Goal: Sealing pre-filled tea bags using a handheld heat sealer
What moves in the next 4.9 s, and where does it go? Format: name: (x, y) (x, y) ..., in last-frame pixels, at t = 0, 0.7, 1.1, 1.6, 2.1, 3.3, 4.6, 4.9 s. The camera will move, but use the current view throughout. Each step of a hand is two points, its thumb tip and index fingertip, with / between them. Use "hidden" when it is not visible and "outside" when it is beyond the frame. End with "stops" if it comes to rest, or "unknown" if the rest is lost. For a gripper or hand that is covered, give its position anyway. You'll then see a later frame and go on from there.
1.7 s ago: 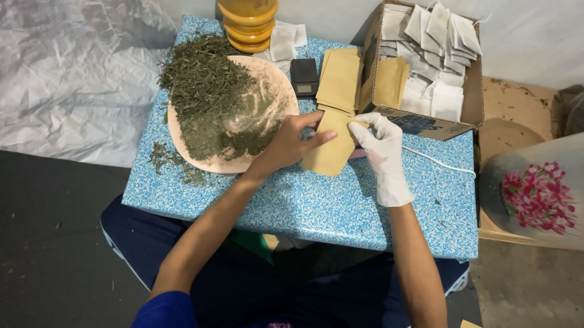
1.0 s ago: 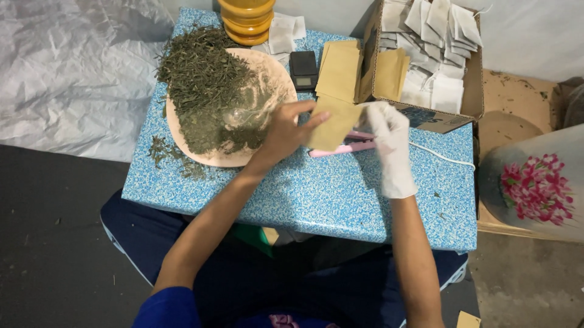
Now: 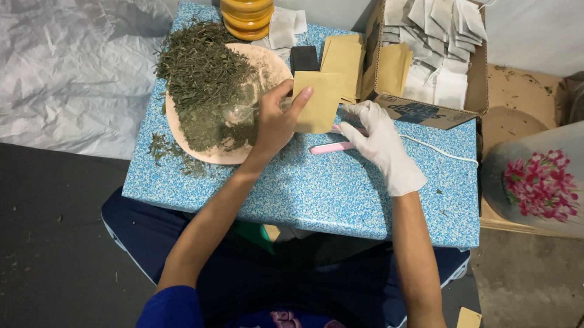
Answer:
tan kraft paper pouch: (318, 101) (344, 145) (335, 118) (330, 108) (329, 109) (331, 107) (320, 104) (322, 105)
left hand: (310, 89)/(304, 99) (343, 139)/(339, 142) (328, 115)/(324, 114) (359, 146)/(359, 141) (357, 145)/(354, 138) (356, 148)/(358, 136) (310, 99)/(308, 102) (312, 99)/(309, 105)
right hand: (339, 129)/(343, 107) (349, 111)/(373, 83) (344, 117)/(346, 115) (335, 121)/(337, 123) (336, 125)/(345, 128) (341, 116)/(348, 124) (325, 156)/(340, 126) (334, 158)/(343, 122)

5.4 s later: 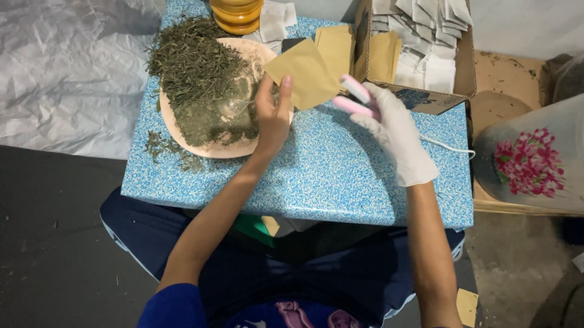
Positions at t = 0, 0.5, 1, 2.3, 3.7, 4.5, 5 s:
tan kraft paper pouch: (304, 75) (322, 98) (327, 101) (324, 128) (333, 121) (334, 117) (335, 117)
pink handheld heat sealer: (360, 98) (379, 88) (348, 95) (337, 116) (349, 110) (354, 108) (357, 107)
left hand: (292, 79)/(299, 74) (317, 91)/(320, 96) (322, 101)/(320, 99) (333, 124)/(323, 118) (339, 115)/(342, 111) (344, 111)/(335, 116) (343, 110)/(333, 113)
right hand: (348, 115)/(358, 87) (361, 105)/(376, 83) (330, 114)/(356, 96) (335, 115)/(343, 119) (347, 104)/(363, 107) (380, 98)/(369, 107) (381, 97)/(371, 106)

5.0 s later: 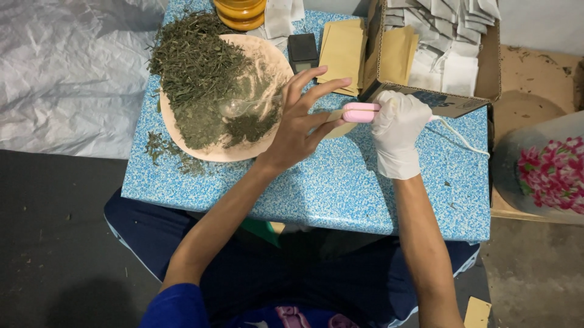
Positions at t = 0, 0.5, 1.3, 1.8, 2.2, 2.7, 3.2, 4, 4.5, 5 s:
tan kraft paper pouch: (339, 125) (335, 115) (325, 112) (331, 116) (342, 113) (334, 123) (332, 130) hidden hidden (334, 130)
pink handheld heat sealer: (365, 112) (383, 104) (374, 97) (358, 106) (354, 111) (354, 114) stops
left hand: (349, 118)/(337, 121) (334, 111)/(330, 113) (310, 103)/(316, 108) (330, 110)/(332, 109) (332, 115)/(333, 112) (334, 117)/(335, 112) (337, 124)/(340, 109) (344, 129)/(346, 108) (345, 128)/(345, 104) (349, 139)/(347, 105)
right hand: (392, 102)/(381, 110) (401, 86)/(403, 104) (349, 120)/(377, 85) (328, 126)/(357, 92) (321, 129)/(351, 101) (325, 128)/(354, 110) (328, 118)/(349, 114) (360, 106)/(366, 110) (357, 108)/(370, 109) (371, 113)/(373, 112)

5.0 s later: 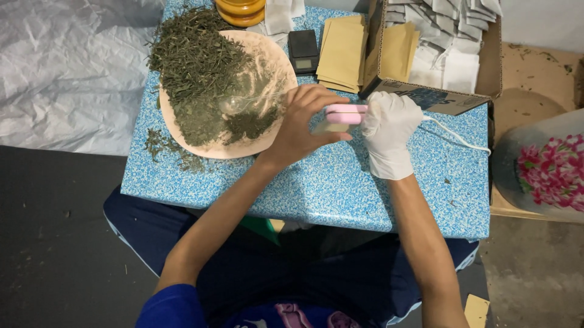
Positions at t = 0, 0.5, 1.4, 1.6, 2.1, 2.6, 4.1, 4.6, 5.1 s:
tan kraft paper pouch: (335, 128) (339, 130) (339, 127) (339, 126) (337, 123) (334, 119) (296, 109) (351, 110) (438, 41)
pink handheld heat sealer: (352, 114) (356, 113) (359, 112) (360, 112) (362, 110) (367, 108) (330, 145) (351, 141) (351, 141)
left hand: (350, 137)/(348, 102) (345, 122)/(347, 119) (346, 119)/(346, 118) (345, 119)/(345, 118) (343, 117)/(343, 118) (340, 113)/(334, 118) (288, 81)/(296, 106) (339, 86)/(340, 106) (401, 45)/(406, 19)
right hand: (373, 111)/(374, 111) (376, 107)/(376, 110) (382, 103)/(377, 107) (379, 104)/(378, 108) (381, 101)/(379, 107) (390, 100)/(385, 107) (316, 139)/(332, 138) (358, 125)/(368, 121) (453, 49)/(455, 45)

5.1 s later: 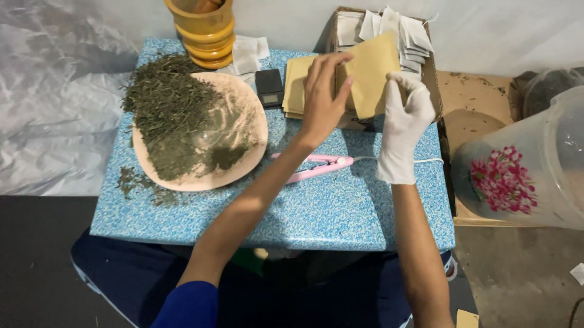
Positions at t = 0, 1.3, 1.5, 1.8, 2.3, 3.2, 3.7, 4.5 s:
tan kraft paper pouch: (372, 75) (355, 73) (359, 69) (356, 74) (351, 81) stops
white tea bag: (416, 35) (416, 35) (416, 35) (416, 35) (415, 30) (456, 20) (325, 105) (308, 137)
left hand: (351, 78)/(350, 57) (365, 84)/(354, 93) (370, 80)/(366, 80) (405, 68)/(403, 53) (400, 76)/(406, 41) (422, 46)/(405, 16) (321, 111)/(317, 100) (299, 128)/(303, 130)
right hand: (391, 80)/(392, 77) (363, 85)/(362, 85) (385, 81)/(369, 66) (437, 56)/(452, 30) (426, 55)/(428, 24) (455, 31)/(456, 15) (353, 116)/(355, 94) (323, 135)/(321, 144)

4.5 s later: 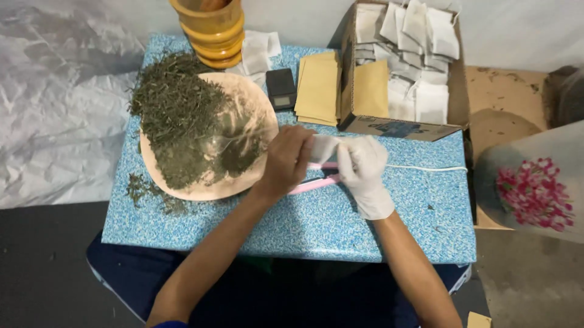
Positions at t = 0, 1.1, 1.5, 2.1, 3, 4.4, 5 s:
left hand: (313, 140)/(318, 141) (317, 143)/(315, 142) (317, 142)/(316, 138) (316, 142)/(316, 139) (310, 135)/(307, 135) (310, 136)/(307, 122) (318, 141)/(317, 141)
right hand: (338, 144)/(336, 153) (348, 137)/(345, 138) (350, 138)/(349, 144) (345, 138)/(344, 144) (354, 138)/(349, 146) (344, 139)/(337, 143) (337, 140)/(337, 137)

